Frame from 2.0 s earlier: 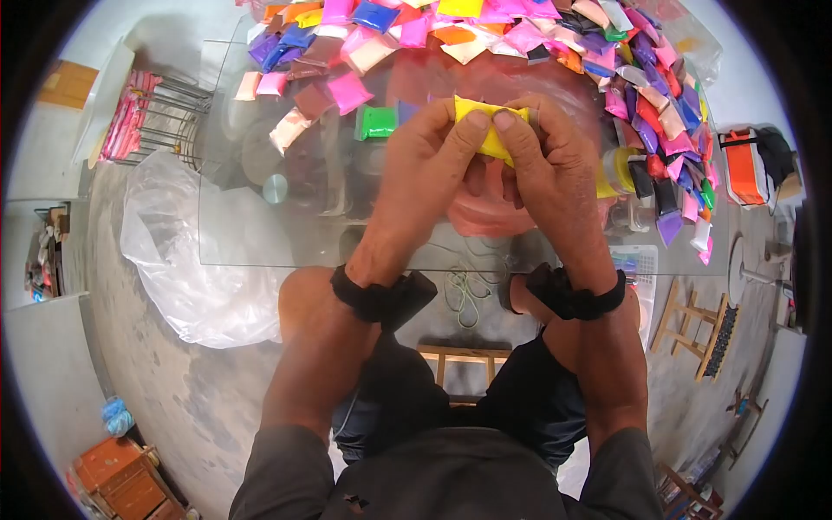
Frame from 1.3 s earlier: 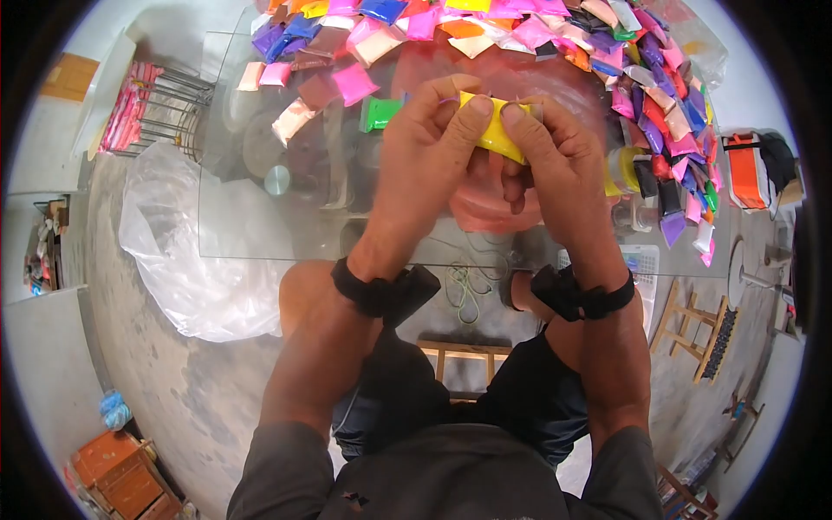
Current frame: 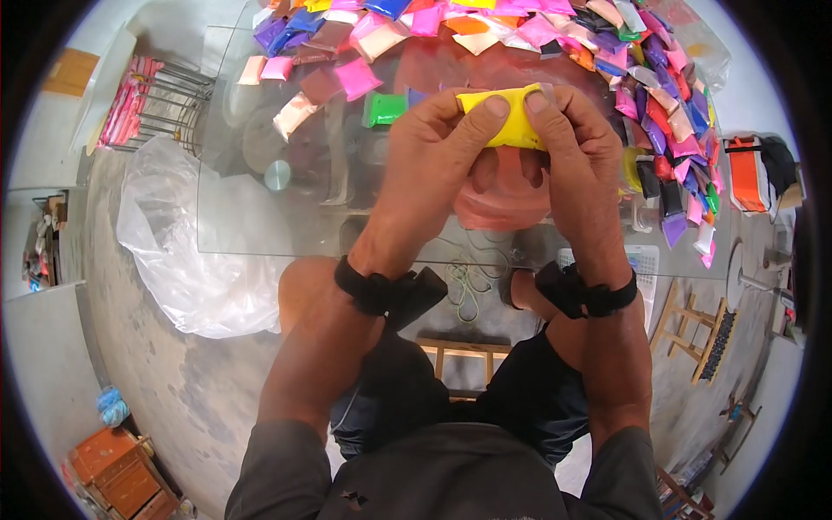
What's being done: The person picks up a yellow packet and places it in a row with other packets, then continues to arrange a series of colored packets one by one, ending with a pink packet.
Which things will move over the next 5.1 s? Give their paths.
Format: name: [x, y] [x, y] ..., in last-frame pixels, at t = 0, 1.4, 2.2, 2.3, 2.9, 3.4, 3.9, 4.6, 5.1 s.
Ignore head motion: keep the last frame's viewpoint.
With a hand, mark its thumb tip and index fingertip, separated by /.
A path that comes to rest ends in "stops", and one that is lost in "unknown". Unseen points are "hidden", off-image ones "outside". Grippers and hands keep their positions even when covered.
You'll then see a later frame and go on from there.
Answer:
yellow packet: [503, 116] [484, 117] [520, 111] [521, 114] [525, 103] [603, 112] [600, 156] [586, 151] [580, 142]
left hand: [499, 98]/[509, 107] [438, 72]/[480, 116] [467, 83]/[487, 86] [467, 83]/[487, 90] [498, 103]/[500, 89] [507, 110]/[500, 84] [484, 91]/[492, 95] [487, 97]/[492, 100] [490, 101]/[495, 101]
right hand: [534, 97]/[521, 100] [511, 106]/[487, 105] [554, 89]/[542, 114] [554, 91]/[541, 114] [564, 88]/[547, 105] [637, 101]/[620, 104] [610, 136]/[614, 156] [591, 132]/[596, 148] [573, 158]/[584, 137]

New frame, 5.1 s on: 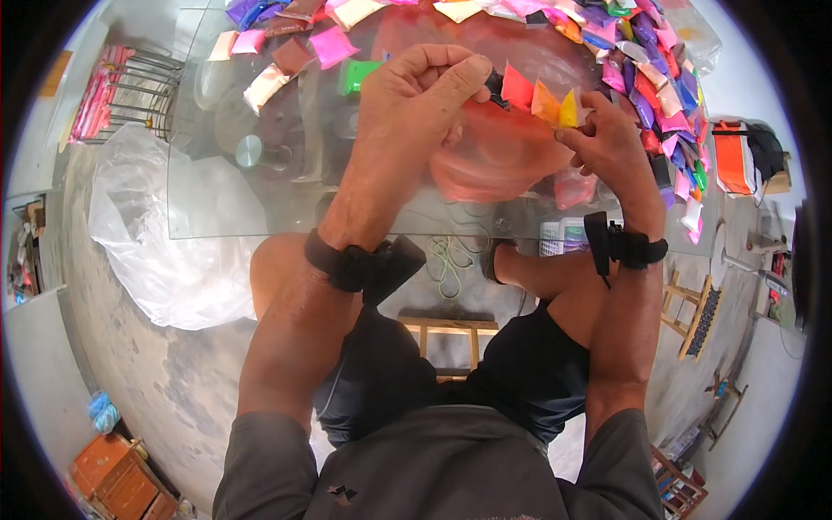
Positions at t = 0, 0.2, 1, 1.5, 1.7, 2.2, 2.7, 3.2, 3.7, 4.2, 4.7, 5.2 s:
yellow packet: [568, 110] [566, 108] [559, 97] [557, 90] [557, 92] [558, 93] [558, 95] stops
left hand: [478, 58]/[482, 61] [484, 75]/[488, 76] [515, 130]/[530, 109] [517, 129]/[530, 107] [520, 130]/[534, 114] [521, 142]/[534, 126] [522, 144]/[532, 125] [520, 149]/[531, 126] [520, 152]/[530, 129] [522, 156]/[526, 134] [532, 167]/[529, 143] [521, 160]/[537, 138]
right hand: [561, 126]/[572, 105] [557, 127]/[567, 108] [548, 110]/[567, 100] [546, 107]/[566, 97] [549, 106]/[567, 95] [554, 113]/[567, 97] [559, 122]/[576, 105] [556, 114]/[576, 105] [565, 107]/[581, 111] [573, 126]/[585, 100] [575, 126]/[585, 106] [581, 118]/[588, 104]

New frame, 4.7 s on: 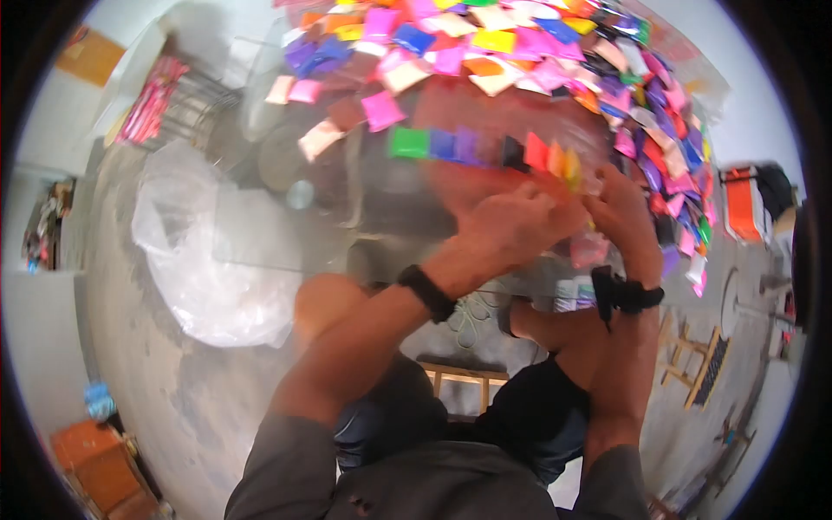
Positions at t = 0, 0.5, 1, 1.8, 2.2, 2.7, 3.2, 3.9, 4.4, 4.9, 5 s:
left hand: [547, 233]/[545, 211] [537, 227]/[553, 207] [534, 227]/[545, 205] [541, 223]/[540, 210] [543, 219]/[545, 204] [546, 210]/[544, 202] [529, 182]/[529, 176] [517, 162]/[515, 157] stops
right hand: [587, 194]/[598, 174] [592, 187]/[600, 173] [597, 182]/[602, 169] [594, 161]/[599, 162] [592, 153]/[594, 154] [572, 147]/[577, 146] [631, 138]/[629, 143] [620, 143]/[618, 145] stops

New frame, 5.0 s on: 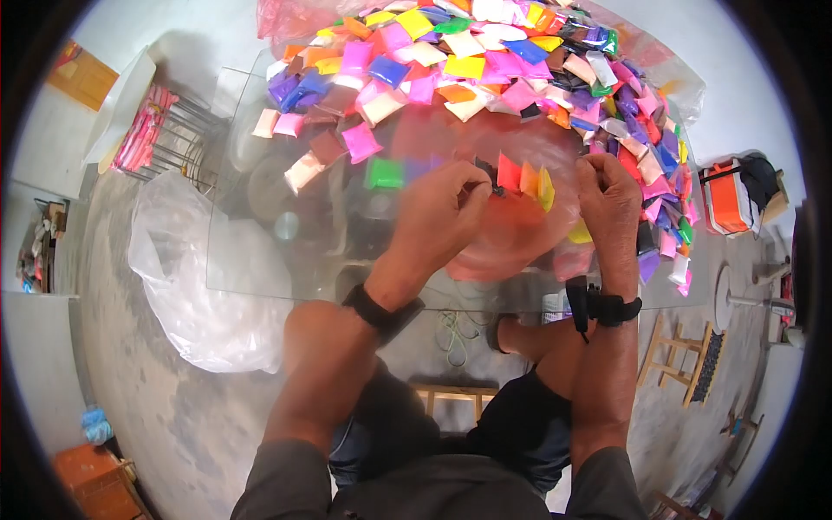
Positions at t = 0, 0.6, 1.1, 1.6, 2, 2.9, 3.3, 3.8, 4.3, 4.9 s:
bright pink packet: [422, 88] [422, 88] [422, 88] [422, 88] [422, 88] [422, 88] [428, 87] [425, 86] [443, 92] [505, 176]
left hand: [483, 184]/[480, 177] [480, 182]/[477, 177] [452, 155]/[448, 149] [435, 138]/[431, 134] [426, 96]/[420, 93] [444, 97]/[413, 89] [442, 95]/[410, 87] [442, 93]/[406, 84] [451, 96]/[435, 96] [496, 154]/[508, 160]
right hand: [581, 159]/[584, 160] [577, 160]/[580, 161] [574, 161]/[576, 162] [586, 159]/[585, 161] [597, 155]/[594, 154] [597, 158]/[596, 160] [596, 162]/[596, 163] [592, 163]/[592, 164] [571, 164]/[572, 163] [523, 161]/[520, 149]

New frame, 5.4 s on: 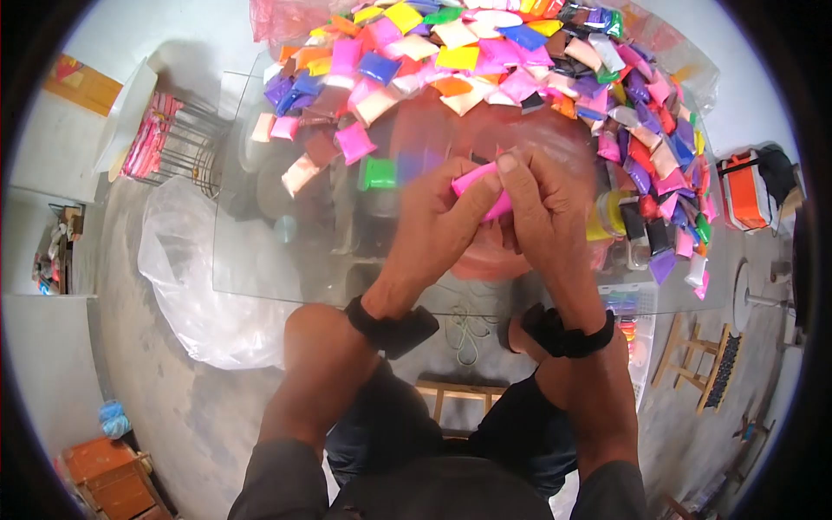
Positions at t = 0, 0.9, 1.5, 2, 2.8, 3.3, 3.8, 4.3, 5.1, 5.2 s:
bright pink packet: [482, 191] [484, 189] [475, 189] [486, 196] [491, 198] [497, 195] [520, 190] [502, 191] [494, 187] [495, 191]
left hand: [493, 175]/[495, 183] [449, 144]/[475, 196] [493, 175]/[508, 192] [461, 160]/[496, 199] [451, 154]/[483, 203] [459, 156]/[470, 202] [488, 204]/[516, 170] [506, 207]/[509, 175] [472, 164]/[493, 179] [465, 163]/[488, 180]
right hand: [500, 165]/[496, 175] [510, 168]/[498, 172] [509, 169]/[500, 168] [507, 171]/[505, 168] [521, 168]/[500, 173] [530, 165]/[521, 170] [550, 151]/[525, 158] [554, 151]/[515, 166] [509, 178]/[511, 174] [509, 181]/[510, 175]

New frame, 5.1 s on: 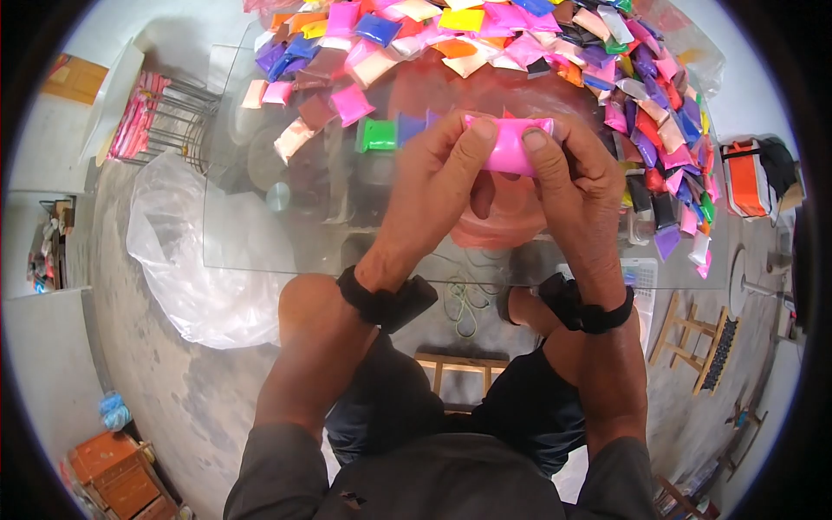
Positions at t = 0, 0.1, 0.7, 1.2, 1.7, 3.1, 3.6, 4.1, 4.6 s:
bright pink packet: [508, 144] [510, 148] [501, 153] [513, 143] [519, 138] [486, 153] [489, 145] [471, 144] [461, 149]
left hand: [487, 117]/[507, 136] [479, 116]/[501, 136] [455, 109]/[472, 153] [478, 121]/[495, 162] [484, 119]/[500, 128] [475, 126]/[501, 130] [464, 130]/[489, 128] [457, 116]/[477, 125] [451, 114]/[468, 128]
right hand: [525, 134]/[526, 131] [526, 137]/[526, 132] [531, 136]/[526, 145] [544, 123]/[531, 129] [558, 118]/[535, 120] [503, 162]/[504, 136] [506, 148]/[506, 140] [491, 163]/[504, 146] [484, 184]/[498, 165]

